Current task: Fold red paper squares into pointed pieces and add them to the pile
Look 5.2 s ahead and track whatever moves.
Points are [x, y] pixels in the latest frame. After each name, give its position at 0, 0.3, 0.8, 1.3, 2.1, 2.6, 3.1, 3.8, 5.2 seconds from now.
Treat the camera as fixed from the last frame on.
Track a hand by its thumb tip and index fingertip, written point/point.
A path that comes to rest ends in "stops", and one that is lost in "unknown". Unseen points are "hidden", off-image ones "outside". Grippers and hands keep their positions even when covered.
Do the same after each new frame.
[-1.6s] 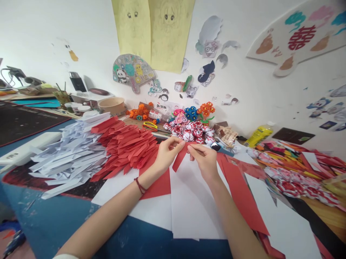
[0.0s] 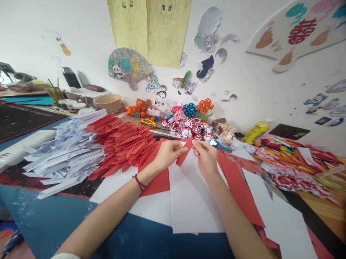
small red folding paper: [184, 153] [186, 151] [195, 146] [190, 147] [190, 150] [191, 147] [186, 155] hidden [188, 150]
left hand: [189, 148]/[183, 154] [190, 150]/[183, 155] [188, 150]/[185, 157] [186, 148]/[185, 153] [184, 151]/[184, 156] [184, 146]/[185, 149] [179, 147]/[180, 151] [174, 138]/[176, 141] [184, 145]/[181, 153]
right hand: [194, 141]/[193, 144] [197, 140]/[196, 141] [205, 137]/[204, 139] [200, 139]/[199, 142] [196, 141]/[198, 146] [196, 140]/[198, 144] [187, 152]/[185, 153] [198, 150]/[197, 151] [188, 148]/[186, 148]

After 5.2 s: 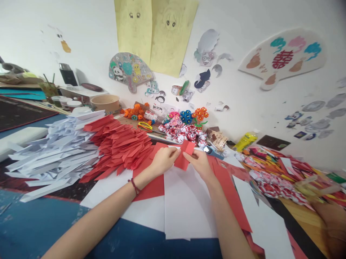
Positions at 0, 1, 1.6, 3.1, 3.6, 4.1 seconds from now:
small red folding paper: [184, 155] [181, 161] [182, 161] [182, 162] stops
left hand: [180, 150]/[177, 158] [179, 152]/[179, 153] [182, 149]/[179, 151] [182, 149]/[179, 152] [180, 148]/[179, 153] [180, 149]/[175, 156]
right hand: [184, 153]/[182, 153] [180, 153]/[179, 156] [178, 155]/[177, 156] [180, 155]/[179, 160] [181, 156]/[182, 162] [183, 154]/[185, 161]

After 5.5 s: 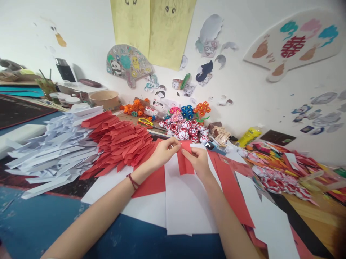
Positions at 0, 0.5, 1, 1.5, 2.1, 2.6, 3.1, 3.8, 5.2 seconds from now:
small red folding paper: [185, 158] [185, 158] [190, 146] [188, 138] [183, 139] [183, 136] [186, 135] [189, 137] [190, 138]
right hand: [182, 150]/[184, 157] [184, 150]/[183, 155] [198, 143]/[199, 139] [189, 146]/[187, 150] [189, 146]/[187, 149] [189, 145]/[187, 147] [186, 148]/[183, 146] stops

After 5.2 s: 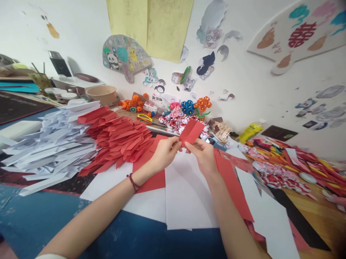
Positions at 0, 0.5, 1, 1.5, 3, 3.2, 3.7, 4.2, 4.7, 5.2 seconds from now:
small red folding paper: [191, 133] [191, 133] [191, 133] [190, 133] [185, 151] [185, 149] [184, 150] stops
left hand: [181, 143]/[181, 150] [183, 144]/[182, 150] [187, 148]/[185, 150] [184, 142]/[182, 147] [179, 141]/[178, 144] [177, 140]/[177, 142] [181, 140]/[180, 143] [183, 139]/[179, 141] [185, 144]/[181, 144] [185, 141]/[182, 144]
right hand: [187, 143]/[186, 142] [187, 143]/[185, 141] [188, 143]/[186, 143] [187, 143]/[184, 143] [181, 146]/[182, 149] [182, 145]/[183, 151] [182, 145]/[185, 154] [181, 146]/[183, 154] [181, 147]/[184, 156] [181, 147]/[181, 153]

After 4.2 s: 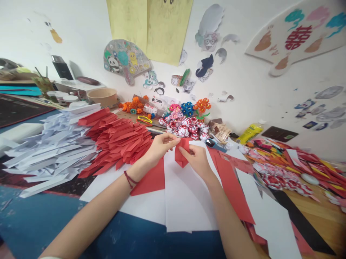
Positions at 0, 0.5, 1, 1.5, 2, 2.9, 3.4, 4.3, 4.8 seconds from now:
small red folding paper: [182, 153] [182, 154] [182, 153] [182, 154] [182, 154] [184, 159] [184, 158] [186, 157] [181, 132]
left hand: [182, 140]/[179, 143] [185, 145]/[180, 145] [184, 143]/[181, 146] [184, 141]/[180, 145] [184, 142]/[180, 147] [184, 143]/[181, 148] [183, 144]/[180, 149] [183, 145]/[182, 147] [176, 135]/[171, 137]
right hand: [180, 148]/[182, 155] [180, 149]/[183, 157] [181, 149]/[181, 155] [180, 148]/[181, 155] [181, 148]/[186, 156] [181, 150]/[184, 158] [183, 149]/[187, 158] [183, 149]/[187, 157] [189, 141]/[184, 142]

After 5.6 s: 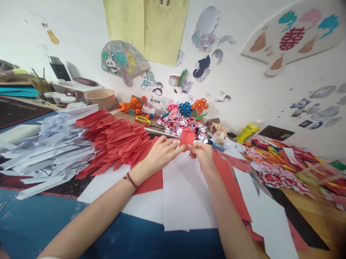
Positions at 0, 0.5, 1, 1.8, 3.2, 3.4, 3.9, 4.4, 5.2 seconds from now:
small red folding paper: [187, 139] [183, 138] [183, 136] [185, 139] [186, 137] [184, 140] [179, 154] [177, 158] [177, 157]
left hand: [177, 149]/[181, 148] [178, 146]/[178, 146] [179, 144]/[177, 147] [179, 145]/[176, 149] [180, 146]/[177, 150] [178, 147]/[175, 149] [174, 152]/[169, 153] [171, 153]/[171, 152] [169, 152]/[172, 154]
right hand: [188, 143]/[191, 151] [184, 143]/[184, 148] [183, 144]/[182, 146] [181, 146]/[180, 146] [182, 144]/[182, 146] [191, 140]/[187, 139] [185, 154]/[187, 154] [182, 157]/[183, 157] [184, 155]/[182, 155]

